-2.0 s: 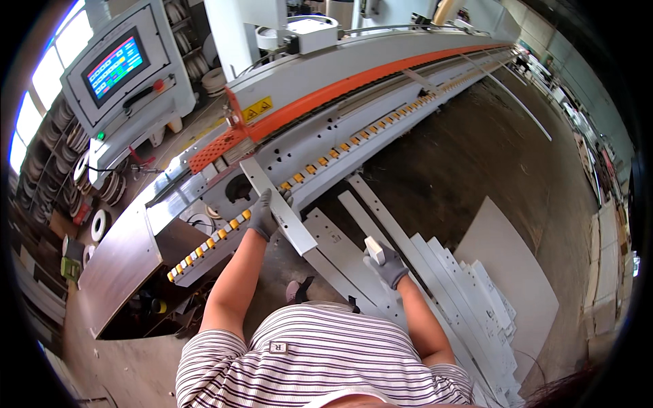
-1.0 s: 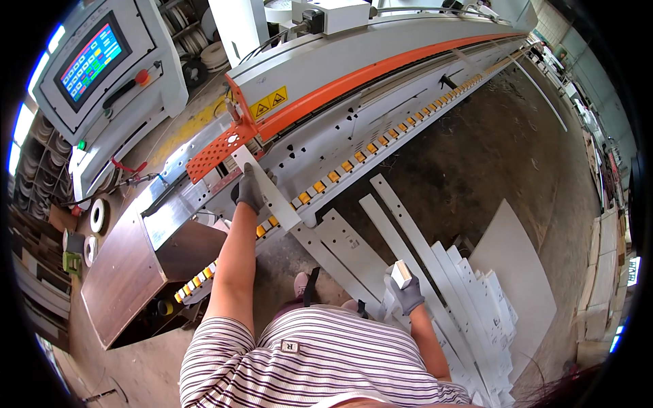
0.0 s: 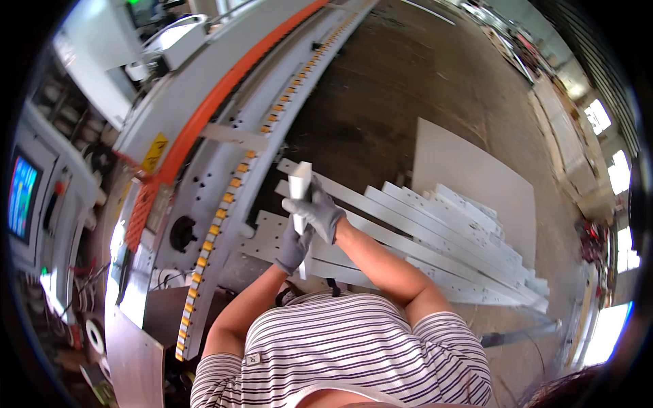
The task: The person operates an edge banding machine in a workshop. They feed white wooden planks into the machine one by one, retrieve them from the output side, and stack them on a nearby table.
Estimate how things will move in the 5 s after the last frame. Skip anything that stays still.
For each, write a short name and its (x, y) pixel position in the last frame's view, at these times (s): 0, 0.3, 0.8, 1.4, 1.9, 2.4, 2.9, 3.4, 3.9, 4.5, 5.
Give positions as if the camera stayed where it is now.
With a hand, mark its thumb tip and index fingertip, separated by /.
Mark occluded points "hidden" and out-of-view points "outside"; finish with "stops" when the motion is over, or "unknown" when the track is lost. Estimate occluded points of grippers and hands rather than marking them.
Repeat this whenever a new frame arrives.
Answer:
short white plank: (301, 212) (237, 243) (208, 235) (219, 219) (247, 162) (350, 27) stops
short white plank: hidden hidden hidden hidden (480, 207) (480, 207) (480, 207) (480, 207) (482, 218) (493, 236) (324, 266)
medium-length white drilled plank: hidden hidden hidden hidden hidden hidden (484, 218) (484, 218) (492, 223) (507, 227) (463, 271)
left hand: (314, 231)/(307, 211) (223, 215)/(232, 212) (190, 210)/(199, 208) (196, 194)/(206, 196) (209, 149)/(219, 152) (202, 200)/(200, 192) (169, 246)/(164, 240) (185, 275)/(180, 267) (198, 278)/(194, 271) (323, 261)/(324, 239) (298, 227)/(285, 219)
right hand: (287, 203)/(296, 178) (322, 230)/(319, 223) (354, 244)/(351, 245) (361, 246)/(358, 248) (379, 246)/(373, 242) (312, 299)/(317, 284) (362, 212)/(361, 205) (404, 216)/(404, 205) (430, 211)/(434, 197) (388, 230)/(396, 206) (378, 235)/(386, 210)

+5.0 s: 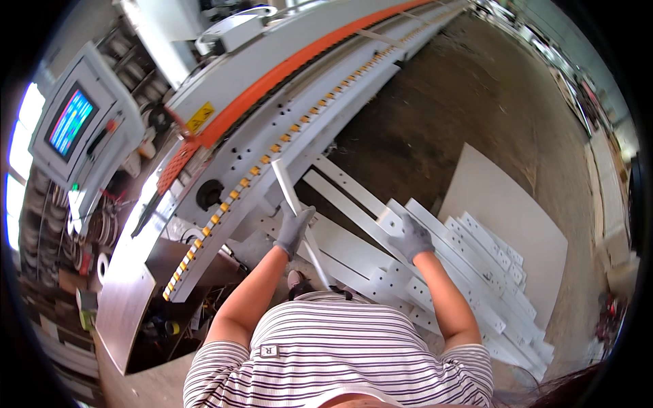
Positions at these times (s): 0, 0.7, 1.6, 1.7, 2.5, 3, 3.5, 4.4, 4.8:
short white plank: (302, 222) (227, 207) (225, 190) (229, 185) (280, 99) stops
medium-length white drilled plank: (449, 277) (448, 302) (443, 305) (446, 305) (417, 268) (326, 246) (301, 247) (302, 241) (332, 210)
left hand: (313, 211)/(303, 202) (222, 179)/(233, 178) (219, 177)/(231, 180) (224, 173)/(235, 176) (290, 191)/(289, 183) (231, 186)/(237, 188) (228, 173)/(240, 177) (227, 172)/(236, 182) (254, 140)/(256, 148)
right hand: (388, 238)/(402, 218) (411, 262)/(423, 250) (403, 279)/(414, 267) (404, 279)/(415, 267) (354, 256)/(365, 236) (366, 273)/(376, 255) (323, 267)/(339, 250) (326, 271)/(341, 252) (342, 235)/(356, 219)

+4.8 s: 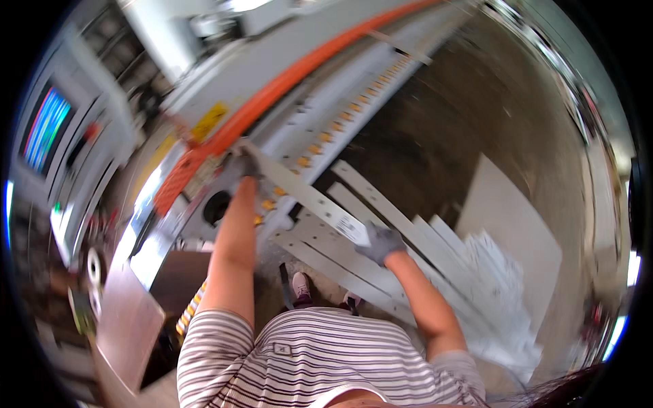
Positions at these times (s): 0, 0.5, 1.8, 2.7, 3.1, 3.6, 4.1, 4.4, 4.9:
medium-length white drilled plank: (349, 226) (447, 50) stops
short white drilled plank: hidden (477, 250) (488, 252) (312, 238) (226, 227) (223, 224) (237, 205) (268, 172) (285, 140)
short white drilled plank: hidden (487, 228) (493, 240) (398, 247) (410, 257) (400, 264) (402, 259) (412, 265) (368, 242)
left hand: (245, 143)/(246, 151) (224, 183)/(221, 174) (238, 276)/(233, 269) (323, 218)/(325, 211) (217, 199)/(224, 197) (216, 199)/(224, 198) (227, 178)/(235, 180) (252, 149)/(258, 152) (343, 244)/(343, 223)
right hand: (356, 247)/(368, 228) (397, 232)/(397, 224) (456, 231)/(463, 221) (389, 215)/(399, 191) (401, 235)/(409, 215) (391, 246)/(403, 228) (394, 248)/(407, 228) (401, 256)/(415, 240) (344, 230)/(359, 205)

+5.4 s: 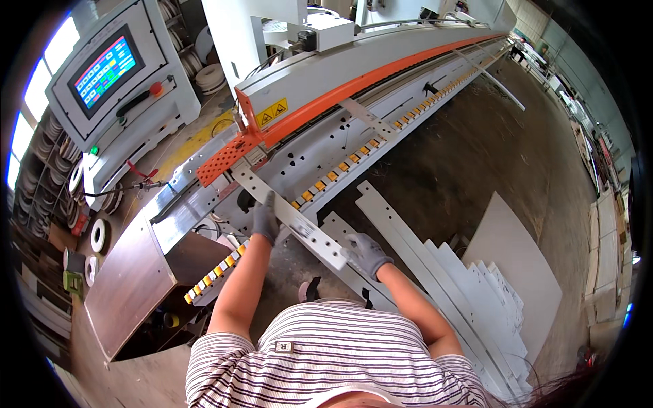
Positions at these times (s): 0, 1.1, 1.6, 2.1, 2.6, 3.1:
short white drilled plank: (290, 216) (283, 193) (328, 171) (412, 144) stops
long narrow white plank: (434, 291) (434, 291) (434, 291) (434, 291) (452, 270) (462, 296)
left hand: (271, 192)/(274, 192) (253, 176)/(263, 181) (291, 148)/(299, 154) (305, 177)/(304, 170) (300, 259)/(300, 252) (331, 195)/(338, 203)
right hand: (343, 251)/(349, 238) (373, 269)/(373, 266) (387, 278)/(388, 275) (415, 268)/(423, 263) (410, 267)/(412, 258) (404, 282)/(400, 276)

